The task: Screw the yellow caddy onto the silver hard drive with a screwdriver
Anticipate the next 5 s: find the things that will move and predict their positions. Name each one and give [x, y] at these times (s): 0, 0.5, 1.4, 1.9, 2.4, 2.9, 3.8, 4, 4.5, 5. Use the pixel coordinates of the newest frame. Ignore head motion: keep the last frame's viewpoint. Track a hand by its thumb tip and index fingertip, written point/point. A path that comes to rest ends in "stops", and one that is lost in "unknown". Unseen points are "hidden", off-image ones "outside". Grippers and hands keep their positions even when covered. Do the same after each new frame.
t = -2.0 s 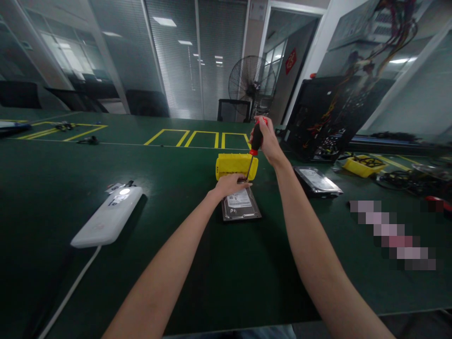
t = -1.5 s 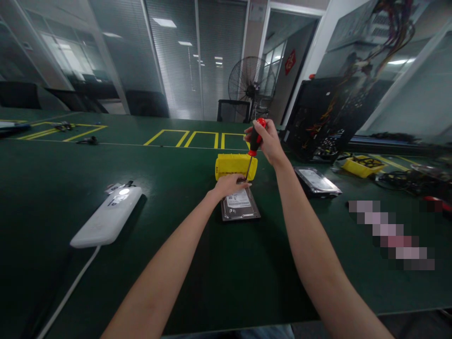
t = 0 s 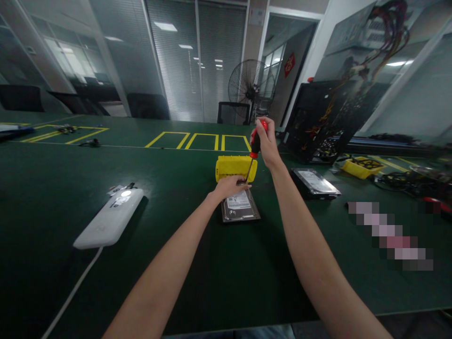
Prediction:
right hand: [260, 123]/[257, 121] [253, 125]/[255, 124] [255, 125]/[254, 124] [264, 123]/[259, 126] [258, 124]/[257, 125] [262, 123]/[258, 127] [265, 121]/[254, 126] [264, 122]/[262, 128] [261, 124]/[259, 126] [266, 122]/[258, 122]

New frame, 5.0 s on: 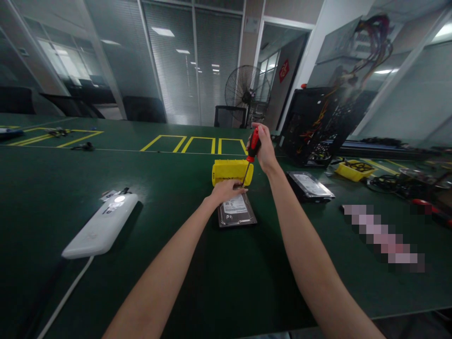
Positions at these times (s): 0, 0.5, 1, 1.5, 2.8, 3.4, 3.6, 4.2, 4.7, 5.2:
right hand: [261, 127]/[253, 127] [263, 125]/[254, 126] [255, 128]/[256, 128] [245, 131]/[252, 130] [256, 126]/[248, 131] [248, 129]/[250, 131] [253, 126]/[247, 129] [250, 128]/[254, 132] [252, 125]/[249, 132] [259, 123]/[250, 130]

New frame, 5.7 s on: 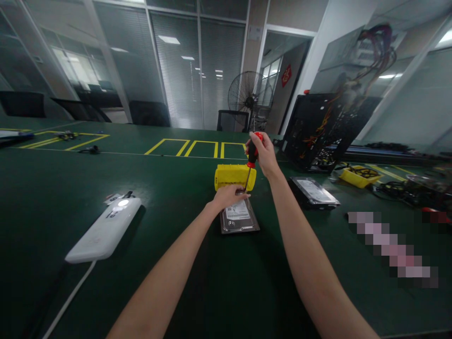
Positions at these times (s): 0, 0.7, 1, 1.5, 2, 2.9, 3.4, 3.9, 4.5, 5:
right hand: [252, 134]/[251, 138] [251, 139]/[257, 134] [254, 135]/[250, 131] [254, 135]/[249, 132] [254, 136]/[251, 134] [255, 135]/[256, 138] [262, 132]/[251, 135] [254, 135]/[254, 137] [250, 138]/[257, 137] [257, 133]/[252, 140]

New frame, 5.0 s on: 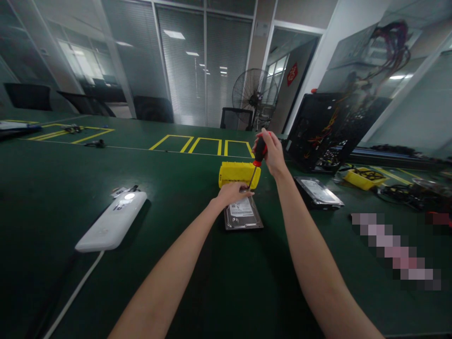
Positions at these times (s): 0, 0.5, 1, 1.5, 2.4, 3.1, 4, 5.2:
right hand: [265, 131]/[258, 138] [263, 132]/[260, 131] [267, 130]/[258, 134] [257, 135]/[264, 136] [261, 135]/[265, 137] [254, 137]/[262, 133] [261, 132]/[259, 132] [251, 137]/[261, 138]

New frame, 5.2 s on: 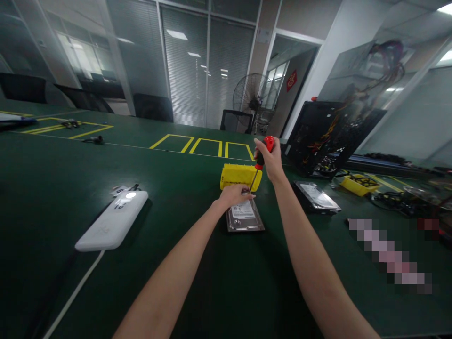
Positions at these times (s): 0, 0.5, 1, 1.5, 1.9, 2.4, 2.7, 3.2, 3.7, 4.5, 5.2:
right hand: [256, 141]/[265, 143] [260, 139]/[260, 141] [266, 136]/[259, 137] [265, 136]/[260, 137] [260, 141]/[268, 143] [262, 139]/[269, 141] [265, 138]/[265, 138] [268, 137]/[268, 139] [272, 136]/[271, 139] [265, 141]/[266, 136] [255, 143]/[264, 140]

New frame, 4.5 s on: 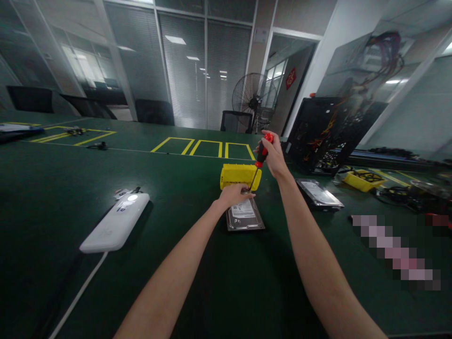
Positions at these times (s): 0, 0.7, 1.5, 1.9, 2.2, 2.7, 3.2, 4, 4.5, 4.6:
right hand: [262, 139]/[263, 134] [252, 142]/[261, 138] [262, 135]/[259, 134] [256, 140]/[265, 138] [262, 135]/[257, 136] [268, 133]/[258, 135] [261, 135]/[262, 138] [267, 133]/[259, 136] [259, 137]/[263, 139] [262, 135]/[259, 137]

